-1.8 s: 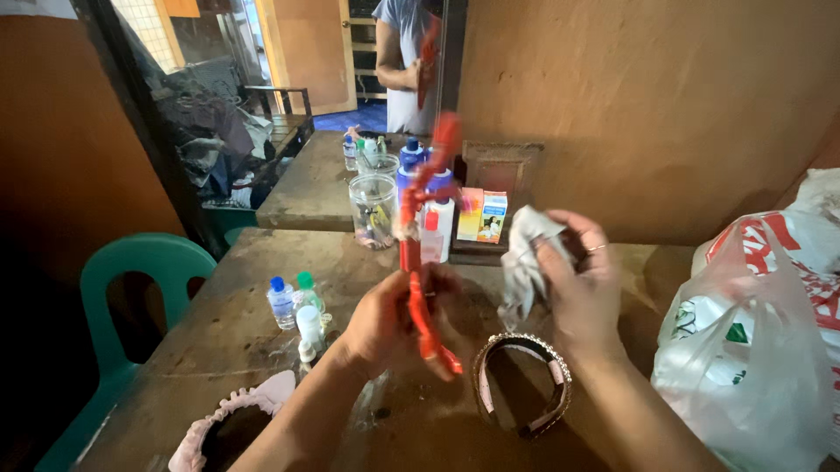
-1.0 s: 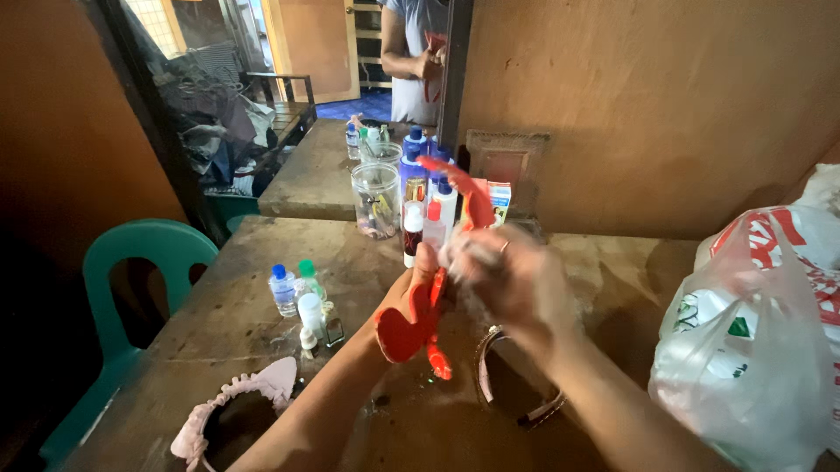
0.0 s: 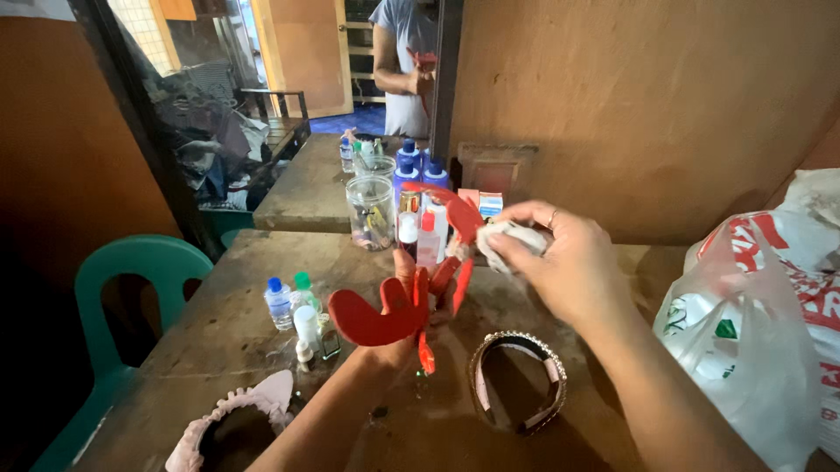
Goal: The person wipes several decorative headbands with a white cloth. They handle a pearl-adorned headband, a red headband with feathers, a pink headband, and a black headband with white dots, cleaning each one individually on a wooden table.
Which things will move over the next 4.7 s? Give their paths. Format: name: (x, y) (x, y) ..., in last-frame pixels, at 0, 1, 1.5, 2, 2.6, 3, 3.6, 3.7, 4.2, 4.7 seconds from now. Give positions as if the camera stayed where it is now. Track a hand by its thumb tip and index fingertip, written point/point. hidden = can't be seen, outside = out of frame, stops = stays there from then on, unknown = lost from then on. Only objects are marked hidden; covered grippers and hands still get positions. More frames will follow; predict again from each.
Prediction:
white cloth: (505, 243) (478, 280) (428, 253) (492, 250) (423, 357) (396, 287) (420, 287) (390, 315) (502, 252) (519, 270)
red antler headband: (423, 286) (405, 271) (401, 270) (386, 236) (374, 228) (393, 227) (400, 237) (399, 234) (412, 272) (418, 289)
left hand: (406, 264)/(447, 285) (375, 230)/(426, 278) (421, 232)/(442, 241) (372, 200)/(389, 218) (346, 198)/(364, 220) (380, 209)/(402, 229) (388, 208)/(409, 232) (377, 207)/(397, 230) (417, 227)/(445, 244) (446, 249)/(451, 257)
right hand: (495, 249)/(498, 235) (481, 256)/(475, 240) (445, 284)/(419, 260) (493, 243)/(494, 221) (439, 354)/(425, 343) (395, 306)/(390, 277) (413, 291)/(413, 265) (401, 342)/(393, 318) (509, 238)/(504, 223) (521, 241)/(513, 228)

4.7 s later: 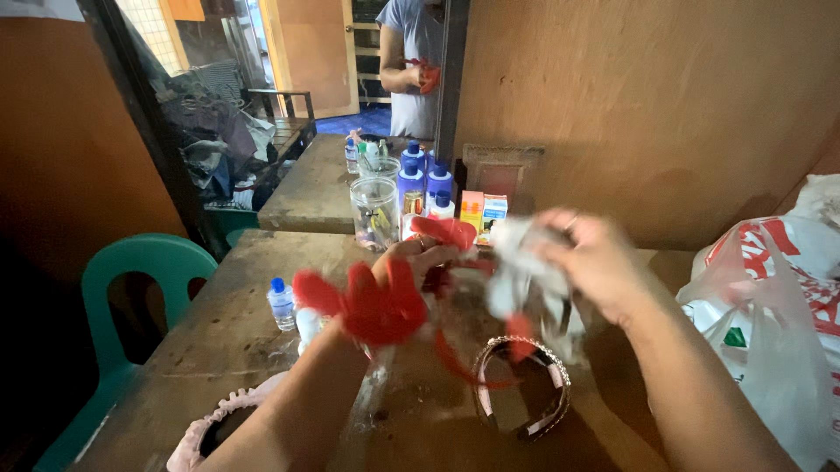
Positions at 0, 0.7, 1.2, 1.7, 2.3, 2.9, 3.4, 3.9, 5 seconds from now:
white cloth: (525, 273) (459, 245) (448, 244) (510, 224) (498, 248) (467, 264) (501, 267) (457, 315) (445, 272)
red antler headband: (423, 291) (423, 299) (408, 321) (411, 330) (418, 362) (422, 355) (393, 313) (395, 280) (435, 339)
left hand: (451, 251)/(456, 259) (469, 287)/(466, 307) (414, 277)/(423, 291) (395, 274)/(406, 285) (440, 329)/(450, 345) (452, 324)/(464, 338) (410, 272)/(427, 277) (399, 256)/(411, 251) (474, 330)/(493, 316)
right hand: (527, 244)/(519, 230) (491, 268)/(465, 247) (465, 278)/(447, 249) (518, 232)/(520, 193) (492, 233)/(485, 232) (473, 262)/(473, 250) (505, 255)/(497, 227) (453, 301)/(450, 281) (446, 264)/(447, 241)

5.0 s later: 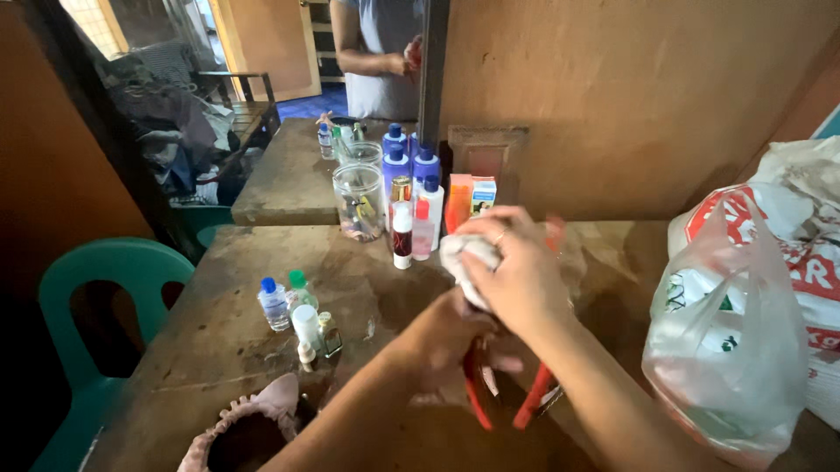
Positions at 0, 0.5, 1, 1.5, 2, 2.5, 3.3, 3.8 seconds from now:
white cloth: (466, 262) (600, 235) (637, 320) (501, 311) (419, 305) (453, 275) (455, 223) (412, 282)
red antler headband: (501, 344) (449, 306) (501, 326) (346, 394) stops
pink cat-ear headband: (239, 409) (239, 409) (239, 409) (239, 409) (229, 393) (302, 285) (319, 310) (318, 377)
left hand: (494, 319)/(511, 302) (456, 319)/(473, 312) (493, 324)/(489, 310) (365, 360)/(367, 353) (236, 400)/(242, 383) (312, 267)/(331, 275) (348, 286)/(352, 280) (365, 319)/(371, 316)
right hand: (466, 254)/(467, 230) (602, 209)/(611, 199) (648, 296)/(656, 280) (504, 282)/(506, 270) (418, 278)/(418, 263) (465, 247)/(451, 246) (451, 197)/(460, 195) (413, 253)/(406, 268)

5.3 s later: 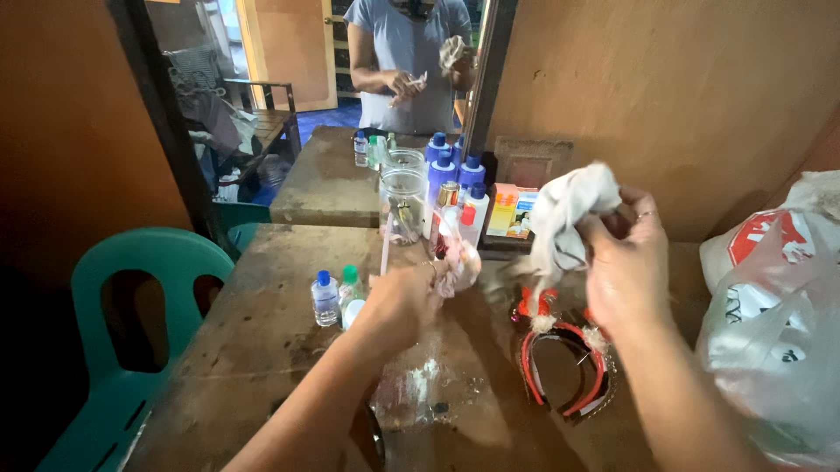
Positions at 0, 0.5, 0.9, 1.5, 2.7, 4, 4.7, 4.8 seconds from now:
white cloth: (564, 216) (505, 272) (569, 218) (532, 228) (548, 237) (596, 212) (472, 261) (477, 263)
pink cat-ear headband: (453, 269) (465, 290) (462, 284) (464, 277) (445, 259) (402, 247) (425, 248) (430, 240)
left hand: (433, 295)/(445, 267) (470, 314)/(483, 290) (448, 250)/(466, 291) (484, 290)/(479, 266) (457, 259)/(455, 246) (375, 209)/(393, 217) (452, 244)/(465, 227) (448, 233)/(468, 225)
right hand: (582, 214)/(600, 186) (523, 263)/(526, 241) (586, 214)/(597, 191) (559, 216)/(551, 196) (577, 228)/(566, 205) (617, 207)/(623, 174) (481, 270)/(484, 234) (490, 263)/(489, 233)

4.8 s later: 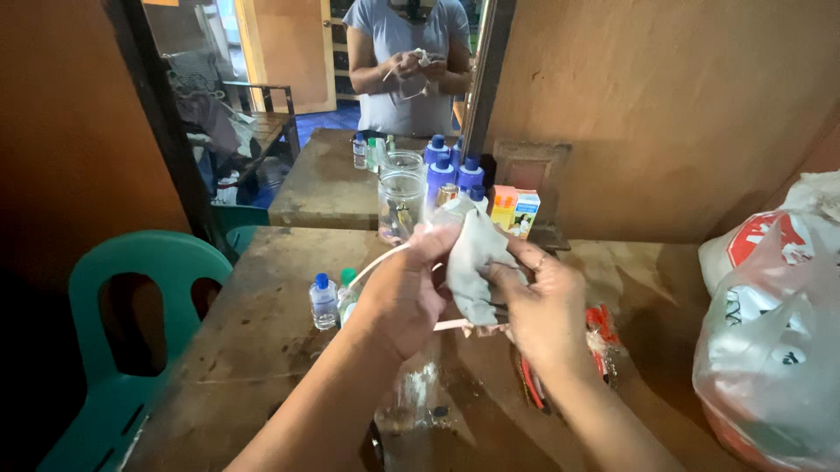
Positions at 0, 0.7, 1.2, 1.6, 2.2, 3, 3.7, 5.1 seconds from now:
white cloth: (475, 265) (502, 247) (639, 170) (486, 236) (490, 217) (554, 237) (550, 239) (491, 277)
pink cat-ear headband: (427, 243) (457, 227) (464, 203) (444, 229) (446, 228) (515, 221) (512, 224) (464, 301)
left hand: (446, 235)/(466, 227) (465, 228)/(478, 250) (417, 218)/(437, 233) (443, 228)/(451, 239) (456, 229)/(471, 243) (385, 172)/(393, 162) (354, 16)/(386, 14) (470, 236)/(479, 262)
right hand: (488, 265)/(486, 235) (524, 245)/(513, 227) (673, 175)/(681, 148) (538, 229)/(532, 201) (527, 212)/(506, 171) (589, 230)/(568, 183) (582, 230)/(558, 185) (511, 263)/(491, 238)

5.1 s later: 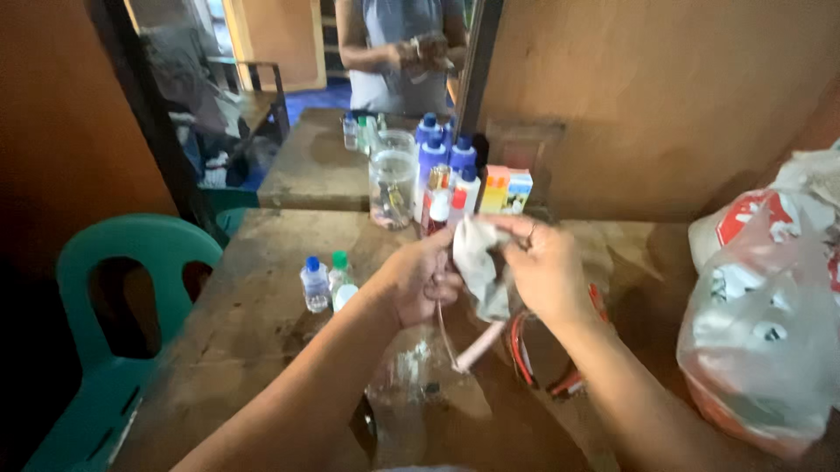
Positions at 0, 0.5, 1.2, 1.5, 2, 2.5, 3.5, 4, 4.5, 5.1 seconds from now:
white cloth: (480, 265) (536, 224) (553, 295) (520, 311) (459, 316) (502, 306) (474, 293) (522, 301) (535, 268) (462, 286)
pink cat-ear headband: (453, 288) (478, 254) (461, 309) (450, 339) (436, 372) (451, 328) (449, 349) (458, 322) (444, 318) (441, 346)
left hand: (458, 223)/(468, 249) (469, 240)/(475, 255) (442, 308)/(453, 315) (427, 348)/(439, 348) (447, 321)/(464, 341) (446, 313)/(453, 325) (458, 298)/(471, 314) (462, 296)/(472, 318) (446, 302)/(440, 329) (445, 309)/(457, 333)
right hand: (500, 250)/(480, 225) (552, 212)/(548, 193) (575, 280)/(565, 277) (530, 306)/(521, 302) (461, 317)/(458, 297) (501, 311)/(495, 295) (486, 289)/(483, 273) (530, 298)/(524, 303) (553, 261)/(545, 231) (472, 286)/(460, 269)

